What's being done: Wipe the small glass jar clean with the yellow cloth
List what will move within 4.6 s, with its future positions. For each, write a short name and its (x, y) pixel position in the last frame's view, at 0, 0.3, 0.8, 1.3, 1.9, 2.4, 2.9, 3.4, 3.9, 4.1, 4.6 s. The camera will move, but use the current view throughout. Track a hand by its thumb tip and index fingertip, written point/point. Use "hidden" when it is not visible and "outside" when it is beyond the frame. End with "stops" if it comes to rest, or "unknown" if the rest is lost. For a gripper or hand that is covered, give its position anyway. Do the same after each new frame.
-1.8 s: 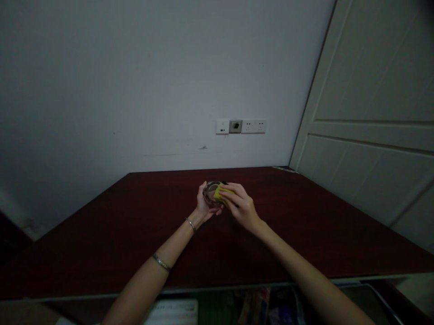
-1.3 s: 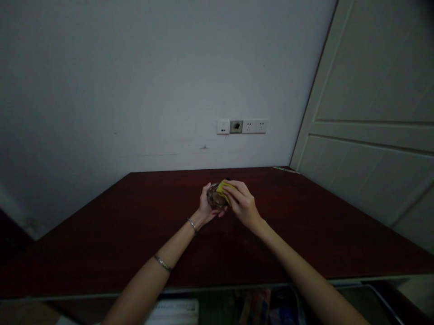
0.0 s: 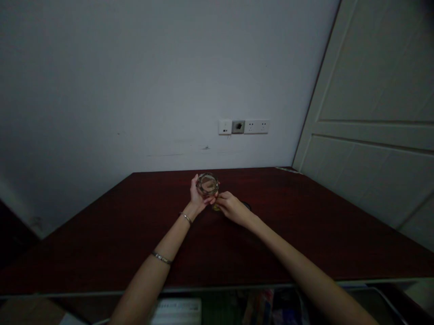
small round glass jar: (207, 186) (210, 187) (213, 186) (219, 189) (220, 190) (243, 190) (275, 190) (281, 192) (281, 193) (280, 194) (276, 195)
yellow cloth with black trim: (218, 206) (224, 213) stops
left hand: (197, 175)/(220, 184) (200, 175)/(220, 187) (214, 183)/(218, 182) (222, 198)/(217, 178) (223, 200)/(216, 174) (246, 199)/(235, 173) (281, 200)/(267, 178) (286, 202)/(271, 180) (286, 203)/(271, 182) (286, 204)/(271, 182) (255, 179)/(243, 172)
right hand: (217, 205)/(212, 205) (210, 218)/(208, 217) (230, 187)/(227, 182) (227, 199)/(224, 181) (225, 201)/(224, 184) (249, 200)/(244, 185) (282, 199)/(273, 187) (286, 201)/(277, 189) (286, 202)/(276, 189) (287, 204)/(277, 188) (286, 177)/(283, 170)

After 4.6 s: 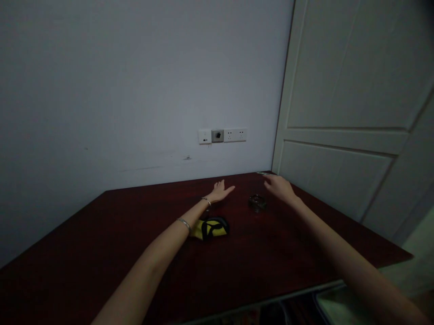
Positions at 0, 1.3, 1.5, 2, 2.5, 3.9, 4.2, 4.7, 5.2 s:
left hand: (235, 189)/(224, 182) (175, 210)/(169, 204) (175, 210)/(170, 205) (175, 209)/(171, 205) (175, 206)/(174, 201) (204, 234)/(208, 216) (205, 238)/(209, 218) (178, 220)/(181, 210) (179, 233)/(178, 230)
right hand: (264, 184)/(261, 176) (214, 206)/(212, 202) (214, 206)/(212, 202) (214, 206)/(211, 202) (218, 208)/(217, 199) (213, 229)/(205, 209) (214, 231)/(206, 210) (224, 228)/(216, 208) (224, 225)/(214, 211)

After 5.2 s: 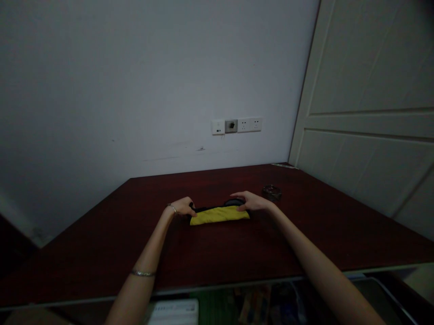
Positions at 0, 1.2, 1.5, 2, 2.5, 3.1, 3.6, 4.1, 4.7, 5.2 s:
small round glass jar: (272, 192) (272, 192) (272, 192) (272, 192) (272, 192) (272, 192) (272, 190) (272, 190) (215, 184) (163, 203)
yellow cloth with black trim: (219, 213) (216, 212) (217, 220) (218, 228) (223, 223) (219, 223) stops
left hand: (196, 215)/(195, 213) (193, 210)/(197, 211) (189, 226)/(196, 225) (187, 231)/(192, 231) (209, 243)/(211, 223) (258, 201)/(248, 183) (270, 199)/(261, 186) (269, 199)/(266, 190) (209, 192)/(212, 183) (157, 213)/(163, 203)
right hand: (238, 211)/(228, 197) (238, 204)/(231, 203) (244, 214)/(237, 215) (245, 240)/(239, 236) (248, 236)/(237, 233) (280, 200)/(281, 177) (277, 200)/(277, 179) (276, 200)/(276, 179) (217, 193)/(220, 170) unknown

